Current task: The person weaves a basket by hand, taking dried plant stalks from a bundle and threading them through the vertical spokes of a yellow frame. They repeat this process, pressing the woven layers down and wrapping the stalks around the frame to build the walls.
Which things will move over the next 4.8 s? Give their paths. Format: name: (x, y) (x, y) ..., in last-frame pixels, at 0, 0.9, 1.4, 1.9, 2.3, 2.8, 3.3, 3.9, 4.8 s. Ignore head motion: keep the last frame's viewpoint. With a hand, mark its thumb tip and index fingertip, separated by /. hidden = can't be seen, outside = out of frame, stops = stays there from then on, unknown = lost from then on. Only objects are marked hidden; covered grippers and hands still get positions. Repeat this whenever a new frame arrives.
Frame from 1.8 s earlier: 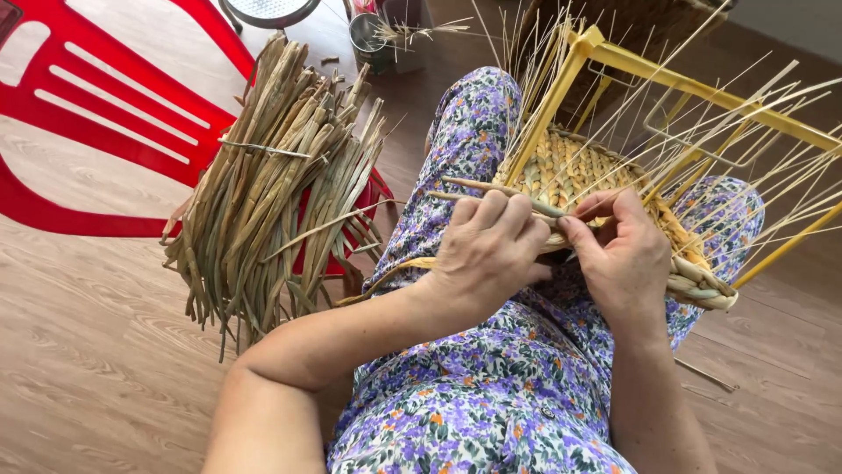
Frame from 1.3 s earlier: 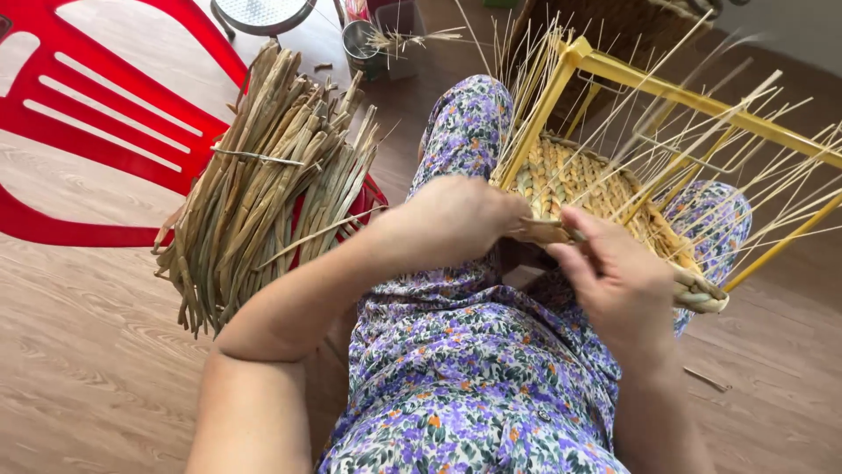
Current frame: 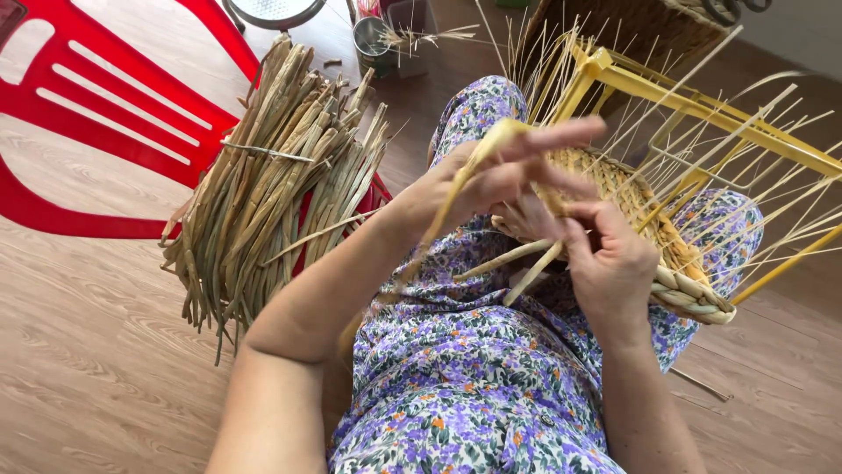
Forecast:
woven basket on yellow frame: (654, 184) (647, 183) (653, 182) (651, 180) (635, 170) stops
thin yellowish dried stalk: (467, 171) (449, 158) (451, 86) (540, 150) (455, 279) (447, 283) (447, 283) (449, 281) (448, 287)
thick pale dried stalk: hidden hidden hidden hidden hidden hidden (322, 151) (334, 180) (340, 197)
left hand: (523, 192)/(579, 161) (542, 286)/(505, 236) (553, 221)/(532, 200) (544, 241)/(546, 234) (488, 214)/(483, 193) (318, 154)/(314, 148) (332, 134)/(320, 125) (469, 164)/(490, 136) (526, 223)/(529, 198)
right hand: (566, 217)/(571, 207) (595, 229)/(588, 218) (556, 214)/(568, 207) (559, 208)/(565, 197) (539, 203)/(542, 196) (620, 293)/(609, 278) unknown

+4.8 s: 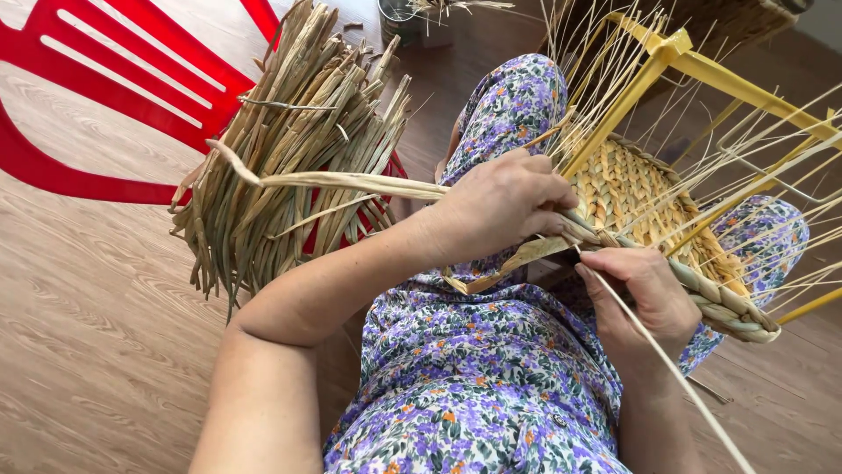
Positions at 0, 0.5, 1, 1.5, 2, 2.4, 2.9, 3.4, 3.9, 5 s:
woven basket on yellow frame: (687, 182) (696, 185) (696, 193) (695, 187) (701, 192) (696, 192) (691, 195) (686, 194) (688, 187) (692, 187)
thin yellowish dried stalk: (474, 287) (550, 245) (553, 221) (550, 111) (489, 94) (612, 67) (551, 98) (544, 141) (572, 150) (423, 138)
thick pale dried stalk: (368, 183) (384, 180) (377, 173) (376, 165) (411, 170) (369, 176) (378, 193) (381, 220) (423, 239) (366, 212)
left hand: (563, 228)/(569, 202) (555, 282)/(563, 210) (537, 212)/(546, 199) (544, 217)/(537, 179) (372, 30)/outside (535, 170)/(538, 135) (559, 162)/(576, 151) (542, 164)/(548, 166) (472, 177)/(484, 156) (531, 212)/(537, 194)
right hand: (581, 262)/(594, 253) (610, 198)/(609, 201) (578, 225)/(588, 205) (587, 191)/(603, 182) (596, 193)/(615, 181) (597, 192)/(602, 183) (568, 201)/(564, 190) (580, 202)/(582, 183) (705, 221)/(706, 210) (577, 212)/(584, 172)

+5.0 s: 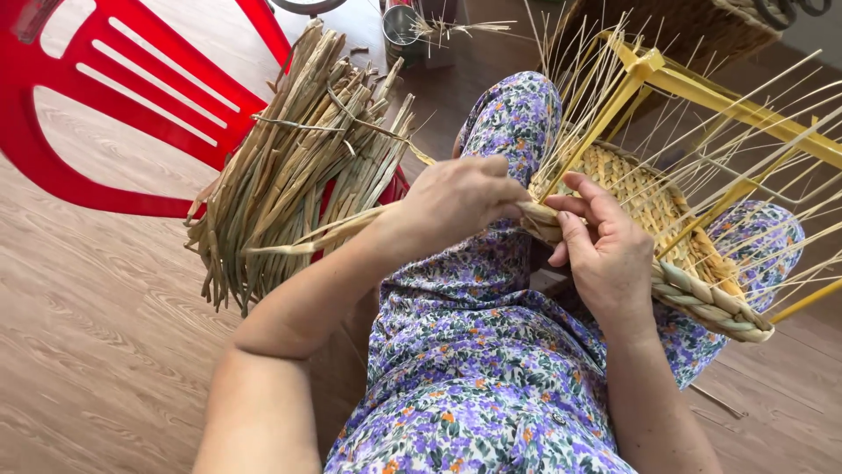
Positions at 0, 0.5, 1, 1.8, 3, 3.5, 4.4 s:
woven basket on yellow frame: (674, 187) (708, 203) (705, 182) (647, 193) (620, 195) stops
thin yellowish dried stalk: (414, 149) (391, 133) (619, 349) (613, 329) (609, 347) (627, 345) (711, 310)
thick pale dried stalk: (362, 221) (386, 177) (624, 265) (563, 260) (831, 256) (547, 205) (541, 198)
left hand: (520, 215)/(525, 198) (542, 208)/(537, 192) (527, 85)/(514, 40) (514, 153)/(504, 96) (760, 307)/(750, 322) (686, 301)/(687, 281) (707, 314)/(709, 299)
right hand: (564, 214)/(569, 176) (562, 212)/(584, 196) outside (752, 311)/(774, 292) (735, 310)/(737, 297) (744, 304)/(748, 299) (738, 324)/(733, 291)

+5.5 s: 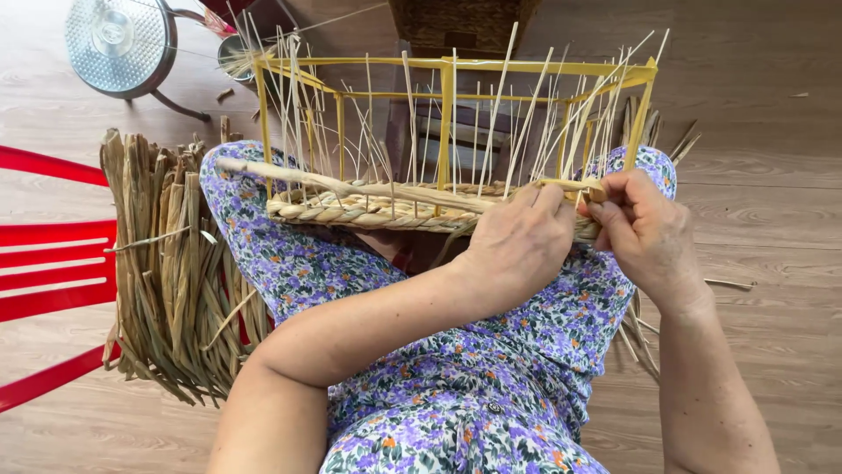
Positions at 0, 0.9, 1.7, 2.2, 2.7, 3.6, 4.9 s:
thin yellowish dried stalk: (559, 186) (518, 176) (500, 241) (473, 268) (478, 285) (489, 289) (281, 316)
thick pale dried stalk: (388, 191) (379, 199) (354, 211) (253, 282) (444, 294) (453, 302) (556, 234)
slender tan dried stalk: hidden hidden hidden hidden hidden outside (366, 243)
left hand: (559, 229)/(560, 216) (588, 174)/(607, 179) (464, 255)/(450, 248) (367, 317)/(367, 299) (250, 316)/(258, 307) outside (568, 222)/(559, 208)
right hand: (598, 201)/(597, 197) (596, 194)/(587, 188) (581, 203)/(587, 199) (584, 210)/(593, 206) (601, 209)/(612, 207) (608, 200)/(604, 188) (588, 249)/(596, 245)

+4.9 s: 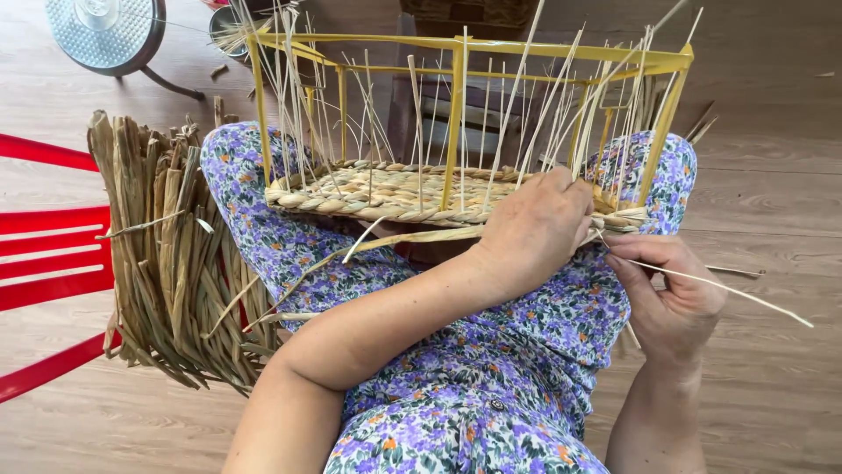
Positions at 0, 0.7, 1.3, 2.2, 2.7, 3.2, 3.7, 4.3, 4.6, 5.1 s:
thin yellowish dried stalk: (296, 317) (553, 232) (433, 283) (558, 228) (546, 231) (464, 169) (480, 129) (493, 122) (505, 113) (484, 191)
thick pale dried stalk: (579, 234) (485, 233) (389, 232) (401, 130) (362, 200) (323, 182) (380, 180) (364, 130) (430, 83) (432, 245)
slender tan dried stalk: (382, 242) (403, 279) (400, 279) hidden hidden (440, 184) (454, 169) (437, 157) (487, 147) (478, 253)
left hand: (592, 223)/(583, 208) (563, 256)/(571, 220) (423, 212)/(463, 258) (552, 227)/(550, 181) (527, 240)/(514, 214) (442, 152)/(486, 143) (419, 239)/(449, 211) (409, 188)/(449, 156) (419, 190)/(459, 121) (322, 231)/(309, 239)
right hand: (612, 251)/(622, 248) (609, 187)/(612, 186) (581, 228)/(576, 211) (573, 210)/(563, 195) (605, 186)/(604, 181) (550, 200)/(549, 191) (567, 199)/(564, 189) (577, 204)/(578, 195) (579, 204)/(578, 190) (576, 204)/(568, 195)

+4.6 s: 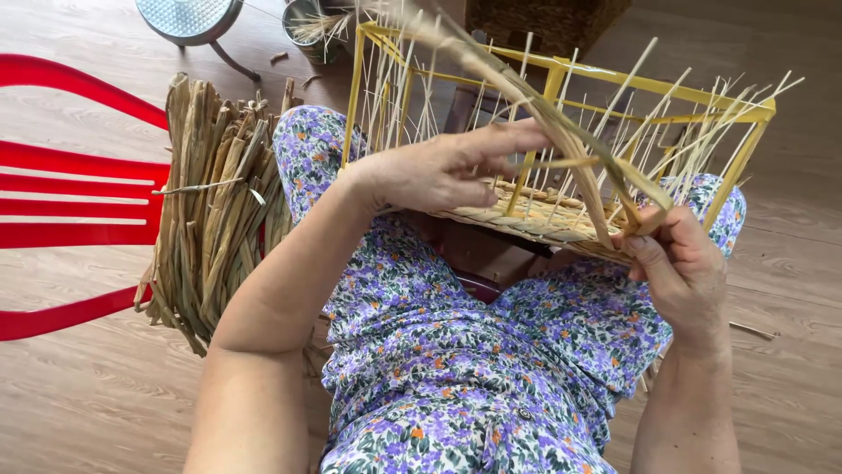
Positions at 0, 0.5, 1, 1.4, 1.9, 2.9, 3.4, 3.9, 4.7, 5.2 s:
thin yellowish dried stalk: (579, 134) (541, 206) (564, 208) (558, 225) (523, 180) (538, 262) (459, 236) (445, 238) (420, 227) (384, 223)
thick pale dried stalk: (520, 92) (499, 246) (416, 326) (431, 318) (461, 309) (445, 354) (449, 335) (489, 351) (451, 258) (425, 199)
slender tan dried stalk: (553, 163) (524, 264) (549, 256) (576, 274) (386, 212) (446, 217) (427, 223) (450, 230) (433, 208) (403, 215)
left hand: (490, 192)/(548, 133) (420, 211)/(409, 216) (549, 241)/(558, 245) (628, 245)/(623, 230) (541, 311)/(565, 218) (492, 297)/(494, 281) (377, 272)/(376, 229) (485, 190)/(471, 188) (563, 239)/(575, 219) (563, 218)/(570, 194)
right hand: (634, 235)/(637, 221) (632, 234)/(626, 224) (629, 234)/(626, 226) (636, 232)/(628, 221) (607, 227)/(599, 210) (612, 220)/(624, 216) (609, 212)/(625, 200) (619, 223)/(623, 211) (651, 217)/(655, 196) (593, 220)/(593, 205)

